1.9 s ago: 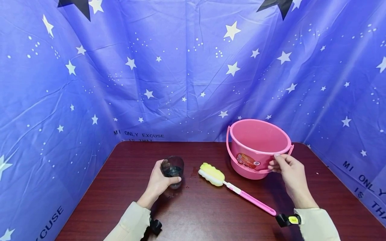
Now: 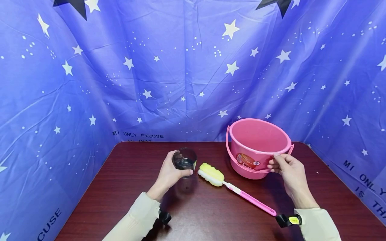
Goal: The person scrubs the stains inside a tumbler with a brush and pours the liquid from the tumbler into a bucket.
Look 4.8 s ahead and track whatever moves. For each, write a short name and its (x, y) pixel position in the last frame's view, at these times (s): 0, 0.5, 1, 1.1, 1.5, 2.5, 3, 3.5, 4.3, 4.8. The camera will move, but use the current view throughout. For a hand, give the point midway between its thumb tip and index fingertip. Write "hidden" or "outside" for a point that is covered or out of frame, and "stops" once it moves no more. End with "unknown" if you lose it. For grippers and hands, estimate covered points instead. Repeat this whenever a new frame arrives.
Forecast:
dark translucent glass tumbler: (185, 161) (189, 158) (194, 156) (196, 155) (201, 153) (215, 144) (222, 140) (226, 138) (232, 136) (234, 134)
left hand: (191, 162) (196, 158) (201, 156) (202, 155) (207, 153) (222, 144) (228, 140) (232, 137) (238, 135) (241, 133)

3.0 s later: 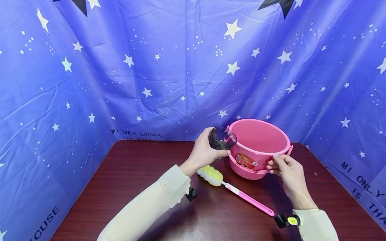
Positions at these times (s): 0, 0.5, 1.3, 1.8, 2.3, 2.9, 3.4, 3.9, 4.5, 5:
dark translucent glass tumbler: (222, 140) (226, 138) (232, 136) (234, 134) (234, 133) stops
left hand: (228, 140) (232, 138) (238, 136) (241, 134) (241, 133) (241, 132) (241, 132) (243, 132) stops

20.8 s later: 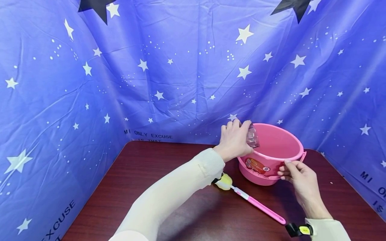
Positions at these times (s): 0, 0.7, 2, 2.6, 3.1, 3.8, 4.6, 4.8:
dark translucent glass tumbler: (251, 137) (248, 136) (243, 137) (240, 140) (238, 143) (231, 147) (224, 151) (222, 152)
left hand: (258, 136) (255, 137) (249, 138) (245, 140) (243, 144) (237, 147) (230, 152) (228, 152)

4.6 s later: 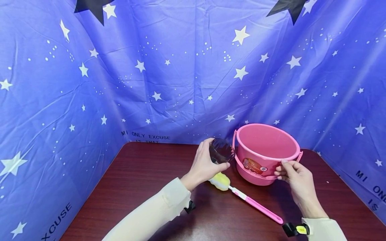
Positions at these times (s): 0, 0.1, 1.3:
dark translucent glass tumbler: (221, 151) (219, 152) (206, 154)
left hand: (227, 152) (225, 152) (211, 155)

